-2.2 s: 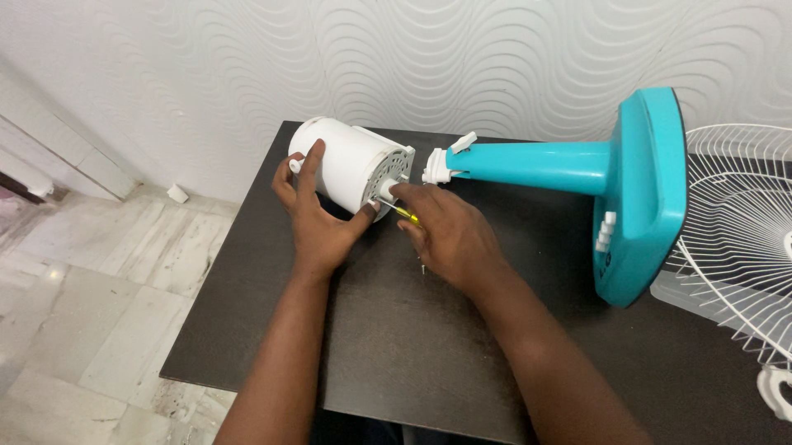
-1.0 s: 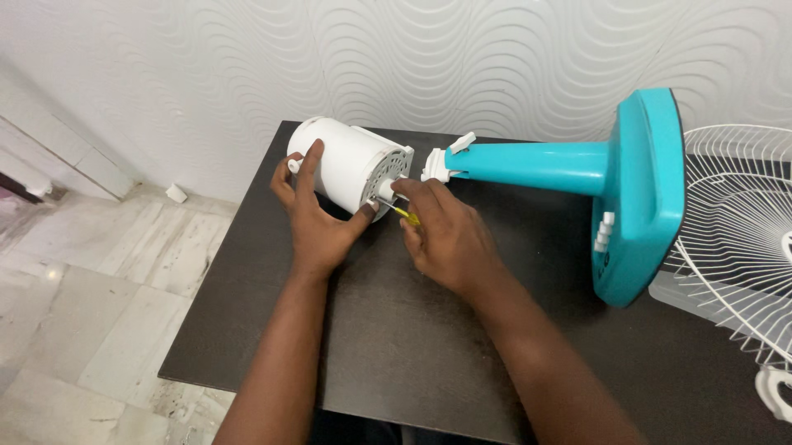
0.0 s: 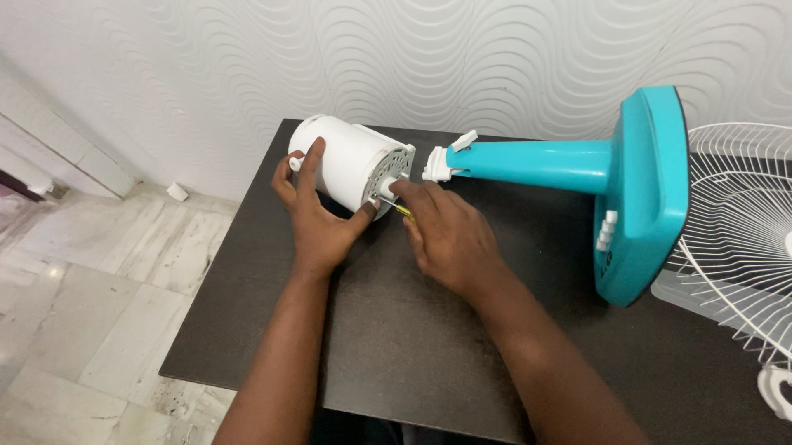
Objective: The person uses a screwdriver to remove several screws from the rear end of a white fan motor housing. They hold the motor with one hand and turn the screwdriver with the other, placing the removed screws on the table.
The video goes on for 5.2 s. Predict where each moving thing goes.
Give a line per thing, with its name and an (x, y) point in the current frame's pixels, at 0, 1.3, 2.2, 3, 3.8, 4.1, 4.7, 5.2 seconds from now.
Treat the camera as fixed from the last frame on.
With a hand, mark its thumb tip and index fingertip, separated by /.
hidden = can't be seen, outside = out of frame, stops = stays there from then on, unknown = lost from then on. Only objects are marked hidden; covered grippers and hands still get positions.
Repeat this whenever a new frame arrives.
yellow-handled screwdriver: (405, 211) (405, 211) (394, 203) (395, 205) (394, 205) stops
right hand: (405, 219)/(395, 183) (405, 220)/(395, 182) (397, 216)/(400, 207) (399, 216)/(406, 210) (398, 216)/(409, 213) (396, 216)/(406, 204) (395, 214)/(402, 205) (394, 217)/(398, 201)

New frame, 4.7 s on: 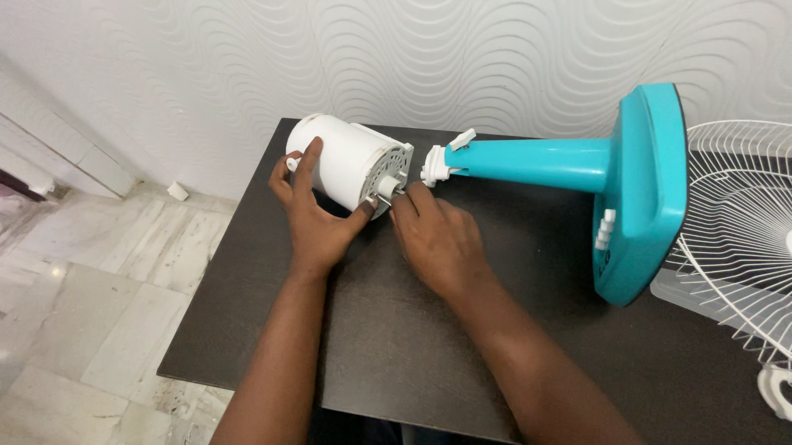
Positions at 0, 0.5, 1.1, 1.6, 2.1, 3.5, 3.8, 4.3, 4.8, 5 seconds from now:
yellow-handled screwdriver: (389, 203) (387, 207) (375, 208) (376, 212) (375, 207) (433, 276) (451, 250) (432, 238) (465, 200) (457, 200)
small metal screw: hidden hidden hidden hidden (386, 295) (419, 308) (403, 294) stops
left hand: (375, 203)/(318, 142) (374, 204)/(316, 143) (371, 208)/(322, 143) (364, 208)/(322, 144) (366, 208)/(320, 145) (367, 206)/(320, 148) (364, 201)/(317, 147) (329, 186)/(297, 146) (321, 182)/(289, 149) (318, 188)/(286, 162)
right hand: (394, 214)/(401, 204) (393, 216)/(397, 200) (385, 207)/(387, 197) (382, 213)/(386, 200) (385, 211)/(387, 202) (429, 333)/(434, 303) (431, 305)/(443, 271) (416, 296)/(419, 252) (423, 207)/(447, 208) (422, 203)/(431, 205)

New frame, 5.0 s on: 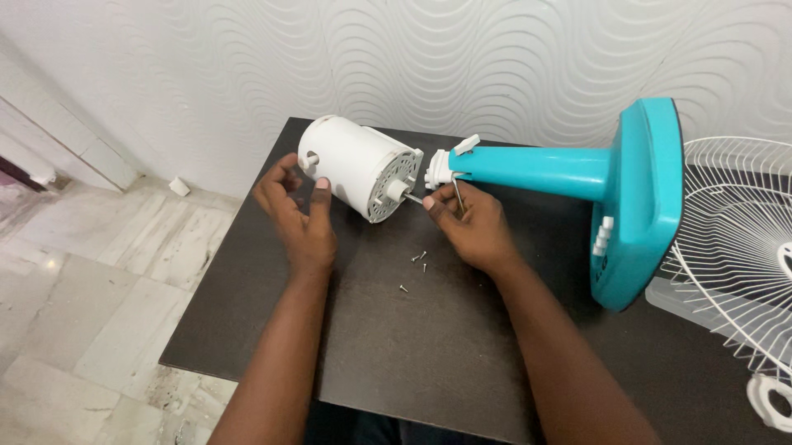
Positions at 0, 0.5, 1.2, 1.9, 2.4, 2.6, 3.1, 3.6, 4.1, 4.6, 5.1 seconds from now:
small metal screw: (415, 258) (415, 258) (415, 258) (415, 258) (415, 258) (415, 258) (415, 258) (415, 258) (263, 280) (289, 258) (289, 258)
left hand: (324, 186)/(293, 159) (452, 319)/(454, 272) (388, 280)/(391, 270) (285, 295)/(285, 285) (283, 290)/(275, 265) (280, 286)/(276, 276) (343, 292)/(340, 264) (353, 266)/(319, 236) (339, 257)/(301, 233) (393, 198)/(347, 185) (388, 189)/(361, 193)
right hand: (426, 203)/(434, 206) (449, 180)/(440, 205) (448, 179)/(442, 205) (442, 183)/(437, 209) (439, 184)/(436, 210) (439, 183)/(437, 209) (441, 184)/(438, 210) (439, 185)/(436, 210) (429, 193)/(431, 212) (421, 205)/(426, 211) (418, 212)/(422, 214)

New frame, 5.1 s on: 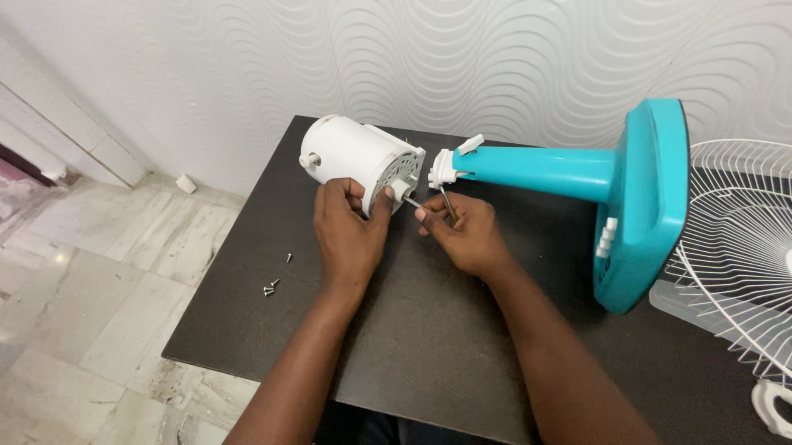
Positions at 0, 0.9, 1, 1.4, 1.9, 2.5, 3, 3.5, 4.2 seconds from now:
yellow-handled screwdriver: (450, 210) (447, 213) (444, 213) (436, 216) (432, 216) (437, 211) (438, 215) (445, 207) (448, 207)
left hand: (390, 190)/(363, 194) (385, 200)/(358, 189) (388, 199)/(362, 174) (380, 191)/(351, 183) (370, 194)/(345, 196) (367, 185)/(346, 187) (377, 188)/(356, 202) (375, 192)/(362, 210) (380, 197)/(367, 181)
right hand: (420, 213)/(424, 215) (417, 216)/(422, 218) (415, 217)/(417, 220) (406, 225)/(411, 224) (404, 225)/(408, 226) (407, 221)/(411, 222) (404, 224)/(408, 223) (412, 209)/(414, 211) (414, 209)/(415, 209)

